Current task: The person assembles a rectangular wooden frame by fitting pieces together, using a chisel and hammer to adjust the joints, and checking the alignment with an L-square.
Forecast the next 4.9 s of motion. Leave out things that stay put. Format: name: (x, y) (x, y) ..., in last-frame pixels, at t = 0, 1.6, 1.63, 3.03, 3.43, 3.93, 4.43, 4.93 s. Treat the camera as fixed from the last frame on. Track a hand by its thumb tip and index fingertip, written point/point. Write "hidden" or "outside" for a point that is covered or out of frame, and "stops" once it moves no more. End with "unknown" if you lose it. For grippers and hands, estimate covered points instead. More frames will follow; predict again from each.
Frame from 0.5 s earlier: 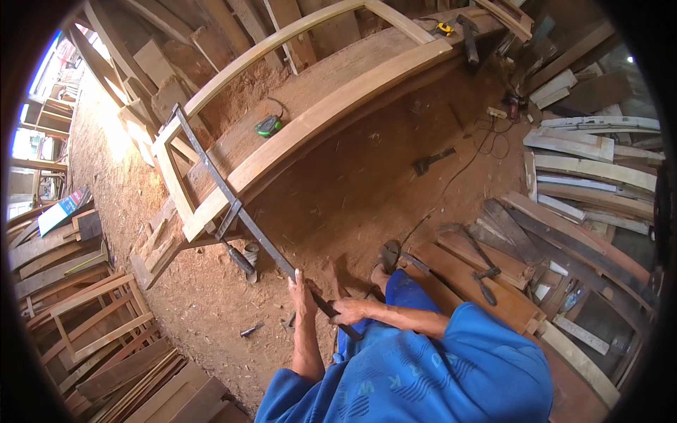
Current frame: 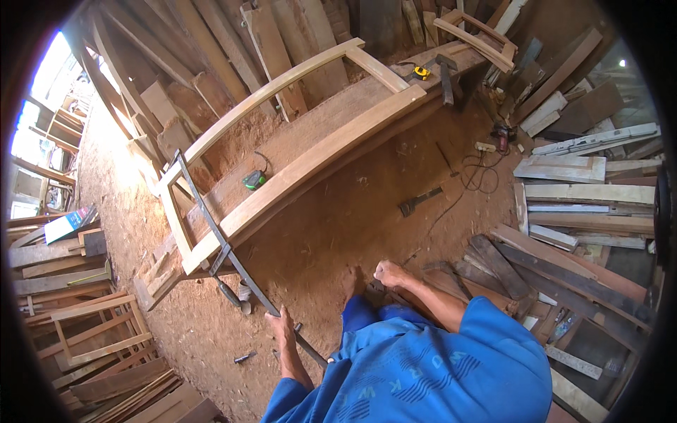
hammer with wooden handle: (446, 160) (447, 152) (447, 153) (457, 179) (368, 86) (196, 173) (177, 199) (171, 202)
left hand: (284, 306)/(277, 310) (333, 107)/(324, 90) (333, 106)/(323, 89) (352, 99)/(337, 89) (263, 173)/(247, 168) (187, 229)/(174, 233) (175, 200)/(171, 204) (178, 196)/(174, 197)
right hand: (375, 277)/(383, 280) (446, 167)/(450, 168) (444, 167)/(447, 167) (456, 188)/(455, 190) (369, 97)/(372, 84) (206, 179)/(207, 180) (187, 204)/(190, 207) (182, 206)/(186, 208)

